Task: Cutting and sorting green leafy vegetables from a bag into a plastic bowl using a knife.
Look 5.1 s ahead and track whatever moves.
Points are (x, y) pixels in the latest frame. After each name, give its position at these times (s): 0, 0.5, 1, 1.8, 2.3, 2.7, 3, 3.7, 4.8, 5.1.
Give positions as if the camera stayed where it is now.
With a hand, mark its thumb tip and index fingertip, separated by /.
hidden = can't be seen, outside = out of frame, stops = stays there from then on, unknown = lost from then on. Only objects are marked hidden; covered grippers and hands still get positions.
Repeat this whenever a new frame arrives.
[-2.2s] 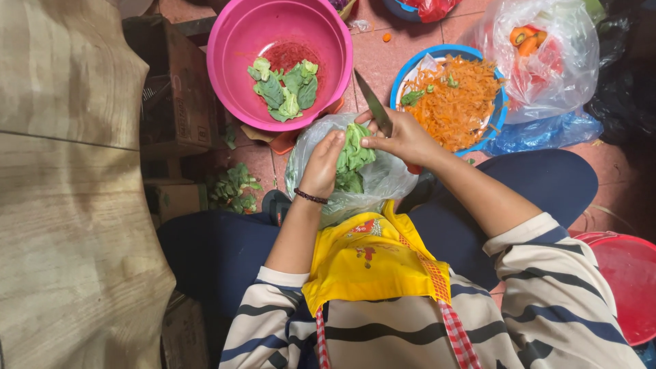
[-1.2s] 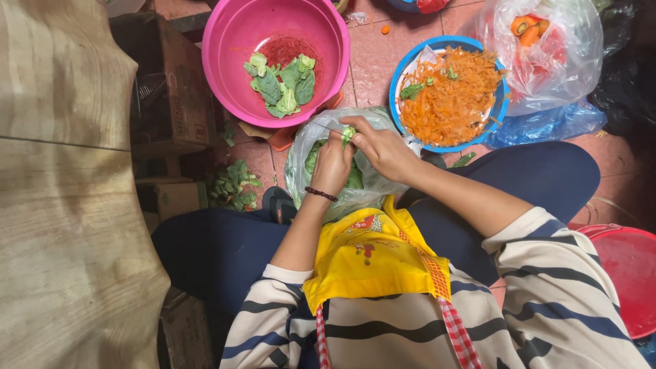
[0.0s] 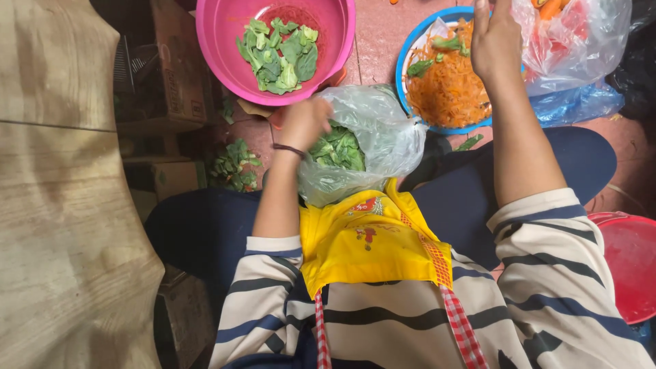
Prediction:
red-handled knife: (415, 73) (451, 40) (397, 96) (396, 98) (369, 116) (374, 115) (401, 89) (467, 26) hidden hidden
leafy green vegetable: hidden (350, 155) (355, 132) (360, 128) (356, 122) (356, 129) (291, 60) (278, 47) hidden hidden
left hand: (324, 107)/(332, 116) (335, 146)/(334, 147) (352, 123)/(359, 110) (380, 130)/(378, 102) (367, 124)/(366, 139) (365, 131)/(365, 134) (326, 76)/(285, 34) (332, 132)/(330, 133) (357, 105)/(363, 93) (369, 116)/(361, 99)
right hand: (483, 3)/outside (440, 52)/(444, 51) (376, 120)/(375, 109) (369, 118)/(377, 107) (371, 110)/(355, 102) (354, 109)/(365, 104) (424, 33)/(428, 50) (472, 23)/(489, 29) (384, 91)/(364, 81) (376, 103)/(360, 91)

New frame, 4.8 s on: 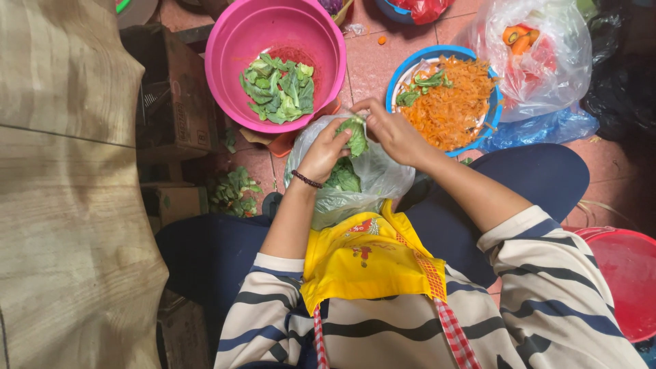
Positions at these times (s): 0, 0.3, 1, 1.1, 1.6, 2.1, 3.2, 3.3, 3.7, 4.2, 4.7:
red-handled knife: hidden hidden hidden (368, 123) (377, 119) (385, 116) (474, 63) (470, 60) (466, 60) (446, 67) (382, 105)
leafy green vegetable: (354, 137) (349, 133) (360, 144) (364, 143) (392, 155) (358, 130) (278, 85) hidden hidden hidden hidden
left hand: (348, 130)/(352, 120) (358, 140)/(351, 125) (366, 145)/(365, 129) (367, 144)/(368, 130) (396, 162)/(399, 151) (358, 133)/(361, 119) (306, 151)/(314, 156) (318, 163)/(321, 169) (302, 108)/(308, 108) (279, 93)/(282, 85) (346, 110)/(332, 102)
right hand: (369, 116)/(351, 109) (362, 127)/(348, 117) (361, 125)/(366, 125) (365, 119)/(371, 125) (405, 79)/(438, 71) (364, 133)/(365, 128) (454, 69)/(460, 61) (452, 69)/(455, 57) (447, 70)/(451, 58) (433, 77)/(435, 66) (361, 116)/(361, 103)

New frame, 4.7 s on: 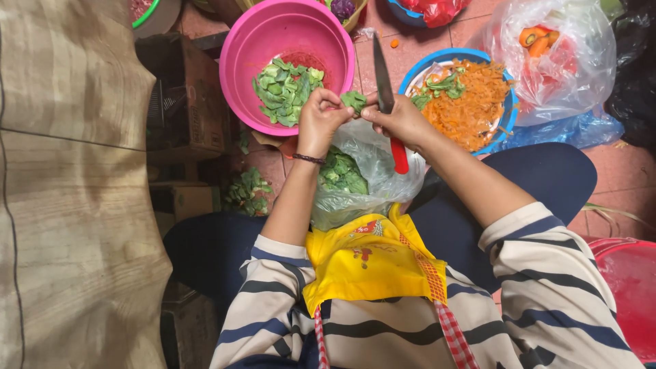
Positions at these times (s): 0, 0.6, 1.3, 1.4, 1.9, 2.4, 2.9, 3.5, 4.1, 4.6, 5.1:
red-handled knife: (386, 104) (472, 64) (401, 114) (387, 124) (389, 115) (372, 120) (364, 133) (412, 91) (409, 105) (510, 45) (479, 57)
leafy green vegetable: hidden hidden (353, 161) (355, 155) (358, 139) (353, 133) (362, 131) (359, 132) (372, 127) (335, 124) (284, 82)
left hand: (351, 109)/(337, 101) (344, 162)/(334, 154) (345, 158)/(347, 145) (347, 154)/(348, 137) (345, 131)/(354, 125) (357, 140)/(355, 126) (361, 140)/(357, 135) (328, 116)/(363, 115) (354, 127)/(360, 119) (319, 109)/(333, 107) (338, 166)/(339, 169)
right hand: (366, 115)/(366, 102) (460, 82)/(468, 72) (390, 133)/(389, 126) (371, 146)/(367, 134) (365, 132)/(366, 119) (379, 113)/(364, 108) (359, 132)/(358, 127) (391, 108)/(407, 98) (390, 114)/(396, 119) (491, 58)/(496, 48) (463, 70)/(467, 62)

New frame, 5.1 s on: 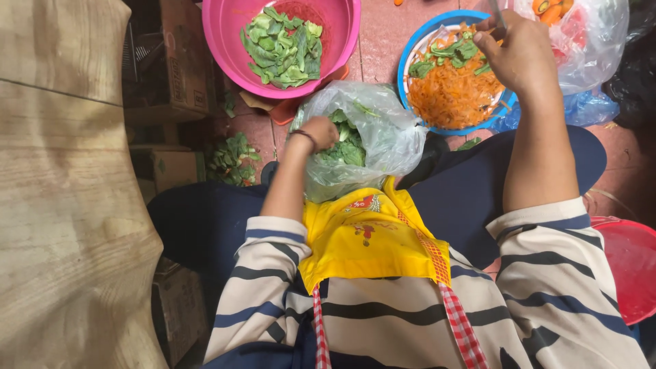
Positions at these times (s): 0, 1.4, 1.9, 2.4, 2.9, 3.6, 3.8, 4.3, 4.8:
red-handled knife: (501, 25) (386, 90) (417, 68) (448, 47) (478, 26) (374, 63) (366, 55) (346, 61) (348, 49)
leafy green vegetable: hidden (356, 122) (354, 113) (366, 127) (346, 112) (337, 78) (326, 66) (309, 76) (292, 74)
left hand: (334, 139)/(335, 143) (360, 100)/(373, 101) (366, 115)/(367, 114) (375, 125)/(367, 131) (302, 76)/(359, 71) (321, 74)/(312, 63) (307, 67)/(299, 56) (312, 73)/(280, 60) (297, 78)/(268, 68)
right hand: (482, 39)/(487, 29) (391, 77)/(380, 103) (372, 101)/(350, 83) (368, 105)/(372, 102) (459, 32)/outside (350, 84)/(354, 65) (346, 69)/(343, 49) (322, 73)/(328, 66) (327, 44)/(320, 49)

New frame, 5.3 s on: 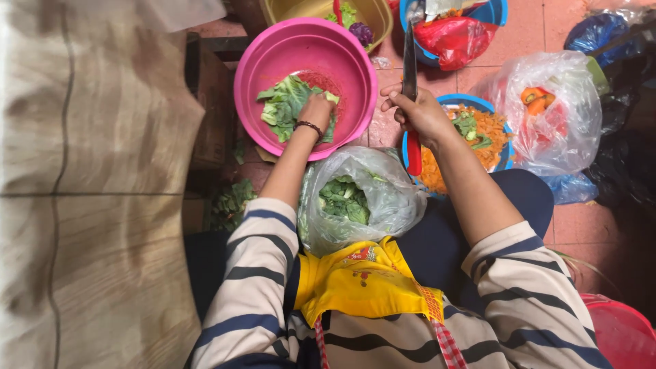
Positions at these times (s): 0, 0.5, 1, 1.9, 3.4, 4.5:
red-handled knife: (410, 97) (444, 117) (513, 124) hidden (395, 170) (373, 181)
left hand: (328, 114)/(333, 114) (364, 106)/(367, 102) (347, 189)/(346, 191) (337, 197)/(333, 198) (347, 165)/(354, 129) (362, 170)/(350, 149)
right hand: (392, 93)/(385, 92) (422, 117)/(417, 119) (493, 133)/(504, 118) (452, 155)/(452, 140) (371, 175)/(377, 182) (364, 181)/(362, 150)

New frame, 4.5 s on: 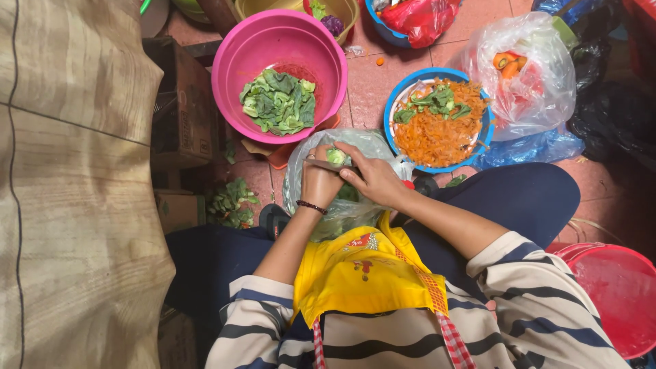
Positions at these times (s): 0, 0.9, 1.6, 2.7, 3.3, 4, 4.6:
red-handled knife: (355, 173) (356, 164) (353, 168) (369, 150) (364, 146) (365, 147) (375, 162)
large leafy green vegetable: (335, 163) (347, 175) (349, 180) (333, 158) (336, 153) (326, 154) (287, 76)
left hand: (346, 167)/(332, 149) (352, 185)/(343, 177) (352, 193)/(343, 184) (300, 137)/(335, 135) (332, 158)/(315, 131) (322, 143)/(319, 140) (323, 155)/(339, 158)
right hand: (345, 174)/(339, 146) (345, 162)/(351, 159) (345, 162)/(351, 166) (348, 154)/(351, 141) (355, 150)/(349, 147) (345, 157)/(344, 138) (360, 158)/(353, 162)

